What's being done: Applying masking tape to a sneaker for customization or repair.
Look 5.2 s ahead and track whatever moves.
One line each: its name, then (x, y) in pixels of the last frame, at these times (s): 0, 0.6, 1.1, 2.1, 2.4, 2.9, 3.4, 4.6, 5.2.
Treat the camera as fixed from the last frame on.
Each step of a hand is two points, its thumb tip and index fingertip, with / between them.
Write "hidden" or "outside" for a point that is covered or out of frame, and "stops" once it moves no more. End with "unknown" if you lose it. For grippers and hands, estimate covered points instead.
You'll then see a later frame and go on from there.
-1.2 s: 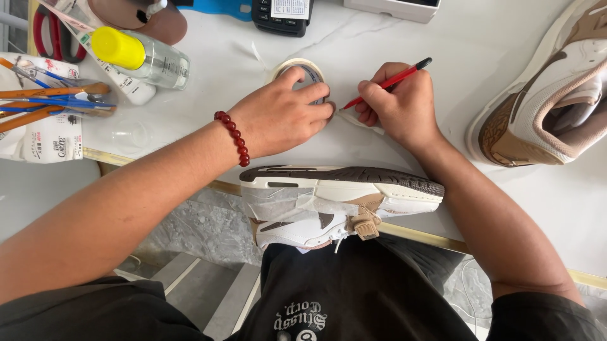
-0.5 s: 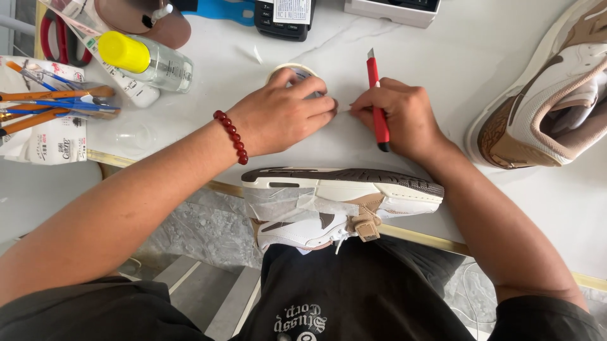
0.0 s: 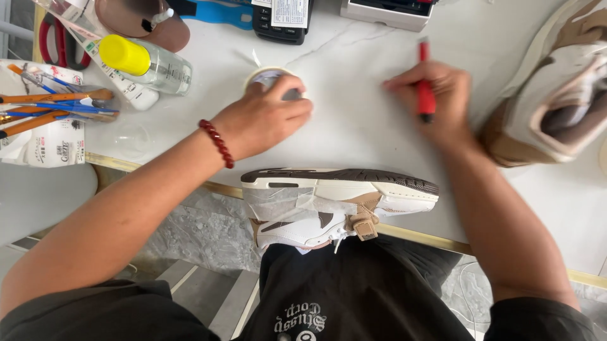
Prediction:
narrow masking tape roll: (275, 90) (299, 130) (303, 196) (371, 286) (371, 282) (367, 284) (343, 254) (403, 243) (459, 219)
red utility knife: (425, 81) (440, 71) (465, 62) stops
thin masking tape scrap: hidden hidden (435, 67) (431, 50) stops
curled masking tape strip: hidden hidden hidden hidden hidden hidden hidden (349, 226) (325, 227)
left hand: (298, 122)/(311, 116) (273, 118)/(308, 91) (284, 167)/(291, 134) (390, 313)/(387, 296) (390, 296)/(371, 290) (401, 309)/(383, 301) (376, 284)/(380, 283) (337, 227)/(328, 206) (306, 231)/(294, 212)
right hand: (382, 99)/(379, 97) (427, 79)/(423, 59) (451, 68)/(454, 60) (410, 330)/(403, 314) outside/(390, 332) (389, 312)/(408, 333) (430, 292)/(459, 281) (385, 255)/(404, 244) (420, 246)/(430, 221)

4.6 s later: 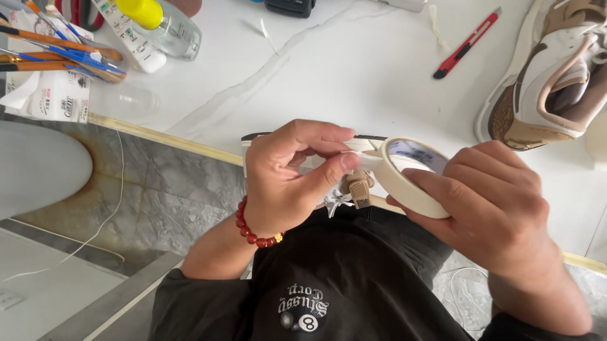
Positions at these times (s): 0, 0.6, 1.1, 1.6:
narrow masking tape roll: (415, 177) (464, 168) (448, 176) (446, 174)
curled masking tape strip: (365, 159) (335, 174) (348, 174) (351, 173)
left hand: (354, 158)/(347, 136) (316, 178)/(305, 159) (334, 177)/(321, 158) (330, 175)/(320, 158)
right hand: (396, 193)/(418, 175) (425, 197)/(436, 173) (450, 218)/(472, 170) (469, 212)/(476, 181)

